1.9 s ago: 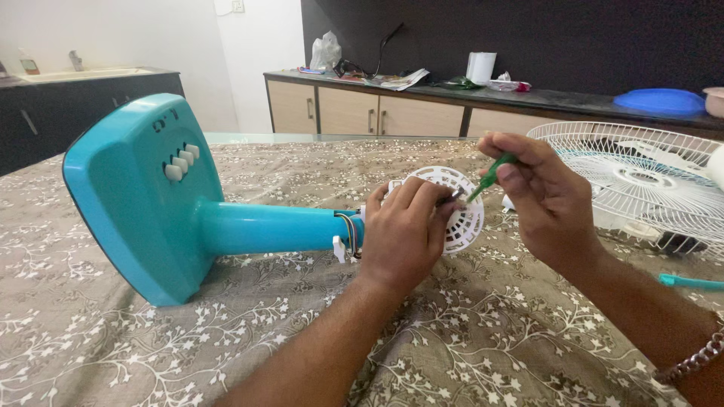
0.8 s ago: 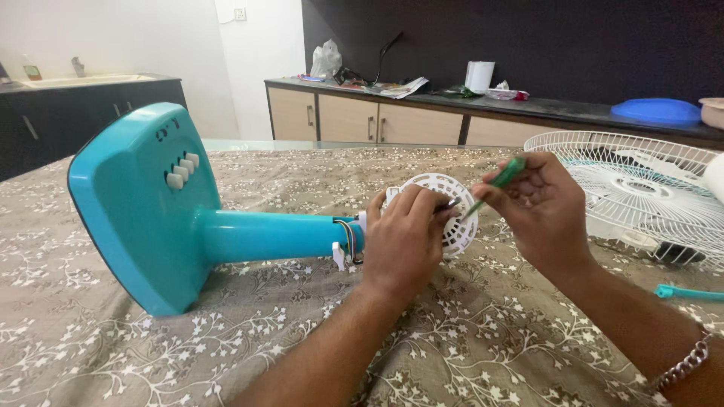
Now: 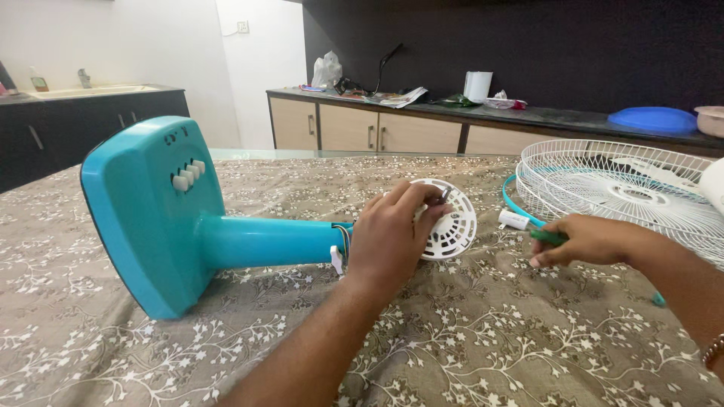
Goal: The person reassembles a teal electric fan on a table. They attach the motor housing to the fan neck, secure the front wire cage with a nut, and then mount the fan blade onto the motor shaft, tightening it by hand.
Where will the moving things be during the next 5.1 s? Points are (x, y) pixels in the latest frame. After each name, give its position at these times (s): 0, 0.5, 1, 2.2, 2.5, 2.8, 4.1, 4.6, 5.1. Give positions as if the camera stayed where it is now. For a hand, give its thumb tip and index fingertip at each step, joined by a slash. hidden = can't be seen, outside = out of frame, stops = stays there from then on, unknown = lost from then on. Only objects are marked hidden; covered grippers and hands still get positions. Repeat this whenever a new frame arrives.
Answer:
green screwdriver: (551, 237) (549, 245) (533, 253) (506, 276) (506, 276) (506, 276) hidden hidden hidden
small metal screw: hidden hidden hidden hidden (478, 229) (476, 221) (431, 244) (429, 240) hidden
left hand: (448, 205)/(435, 196) (444, 211)/(433, 205) (440, 217)/(432, 210) (442, 216)/(430, 210) (440, 215)/(430, 210) (439, 217)/(429, 211) (434, 214)/(426, 211) stops
right hand: (531, 265)/(541, 255) (536, 272)/(543, 267) (524, 264)/(531, 274) (482, 258)/(488, 255) (485, 234)/(491, 232) (487, 215)/(485, 216) (442, 250)/(444, 238) (436, 252)/(438, 239) (428, 255)/(437, 238)

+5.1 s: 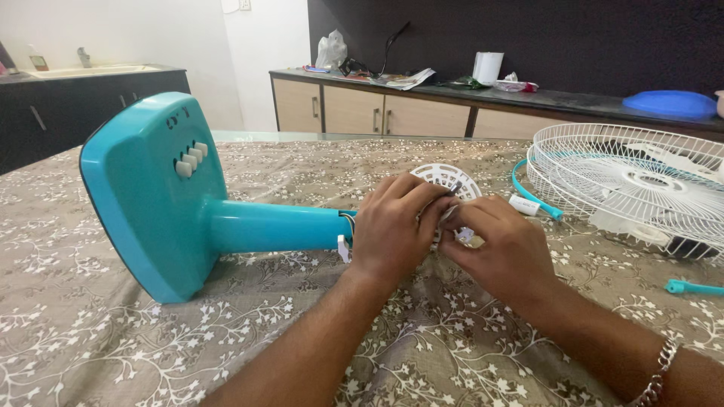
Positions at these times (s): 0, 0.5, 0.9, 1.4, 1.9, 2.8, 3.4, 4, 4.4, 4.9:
green screwdriver: hidden hidden hidden hidden (516, 261) (522, 180) (506, 205) (501, 207) (491, 209) (478, 202)
right hand: (440, 238)/(450, 221) (445, 243)/(451, 224) (448, 245)/(456, 232) (451, 242)/(457, 228) (512, 269)/(508, 254) (514, 179)/(518, 168) (496, 208)/(506, 193) (490, 209)/(501, 201) (474, 214)/(493, 202) (465, 215)/(473, 171)

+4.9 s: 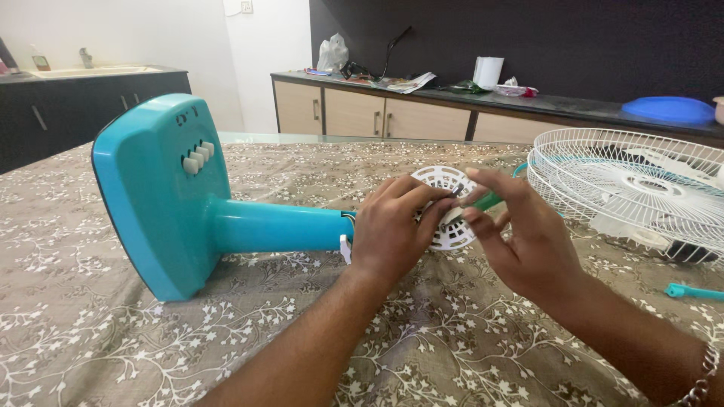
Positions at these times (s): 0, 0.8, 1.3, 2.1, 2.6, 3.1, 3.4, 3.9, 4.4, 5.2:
right hand: (467, 218)/(475, 175) (456, 225)/(458, 205) (474, 223)/(472, 193) (483, 220)/(475, 194) (477, 227)/(471, 198) (470, 221)/(473, 188) (492, 212)/(491, 170) (460, 225)/(461, 191) (467, 224)/(467, 188) (463, 231)/(466, 196)

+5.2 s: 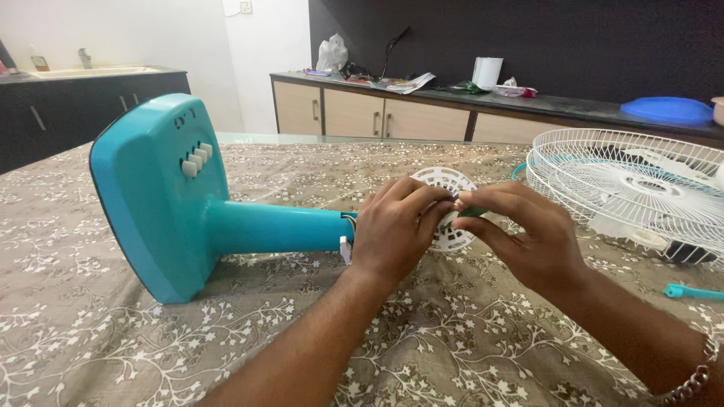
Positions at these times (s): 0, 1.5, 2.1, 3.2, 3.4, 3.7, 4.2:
left hand: (449, 206)/(444, 199) (450, 209)/(446, 202) (448, 202)/(443, 198) (463, 243)/(461, 231) (462, 263)/(460, 248) (468, 290)/(463, 266) (394, 243)/(367, 216)
right hand: (461, 231)/(464, 196) (462, 231)/(481, 203) (449, 246)/(453, 222) (541, 257)/(540, 251) (541, 256)/(542, 251) (540, 247)/(543, 244) (486, 192)/(472, 224)

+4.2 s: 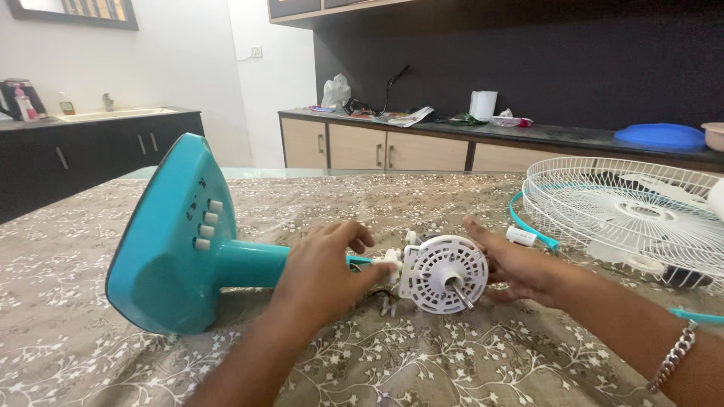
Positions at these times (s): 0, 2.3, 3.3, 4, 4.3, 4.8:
teal electric fan body: (249, 265) (263, 234) stops
white plastic motor housing: (717, 197) (698, 120) (517, 177) (510, 213) (518, 231) (520, 238)
left hand: (388, 272)/(364, 248) (429, 220)/(390, 155) (478, 178)/(431, 173) (349, 223)/(361, 246) (359, 221)/(358, 244) (361, 226)/(360, 248)
right hand: (473, 223)/(465, 254) outside (569, 194)/(535, 187) (583, 210)/(561, 220) (573, 205)/(555, 216) (551, 214)/(571, 219)

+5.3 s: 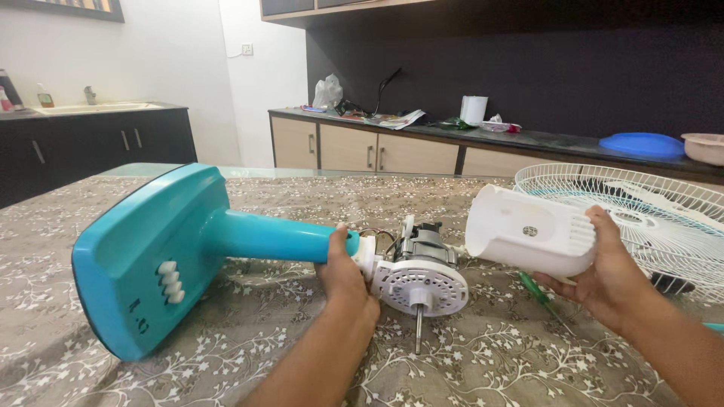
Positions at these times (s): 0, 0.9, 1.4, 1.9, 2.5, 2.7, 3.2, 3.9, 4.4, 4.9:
teal electric fan body: (240, 235) (239, 227) (241, 219) (243, 220) (260, 218) (265, 213) (263, 214) (259, 208) (268, 210) (281, 202)
white plastic motor housing: (531, 232) (511, 252) (484, 252) (470, 239) (442, 236) (442, 240) (443, 247) (437, 246) (435, 252) (438, 258)
left hand: (341, 226)/(339, 231) (333, 223)/(335, 228) (331, 222)/(350, 227) (331, 222)/(354, 227) (337, 220)/(375, 236) (339, 216)/(367, 234) (331, 214)/(354, 237) (328, 212)/(357, 228) (334, 214)/(356, 241) (336, 205)/(359, 222)
right hand: (593, 210)/(553, 222) (541, 245)/(553, 227) (518, 227)/(511, 242) (504, 207)/(486, 223) (470, 199)/(458, 213) (475, 201)/(453, 218) (470, 204)/(456, 222) (465, 200)/(454, 215) (465, 205)/(453, 218) (471, 214)/(452, 233)

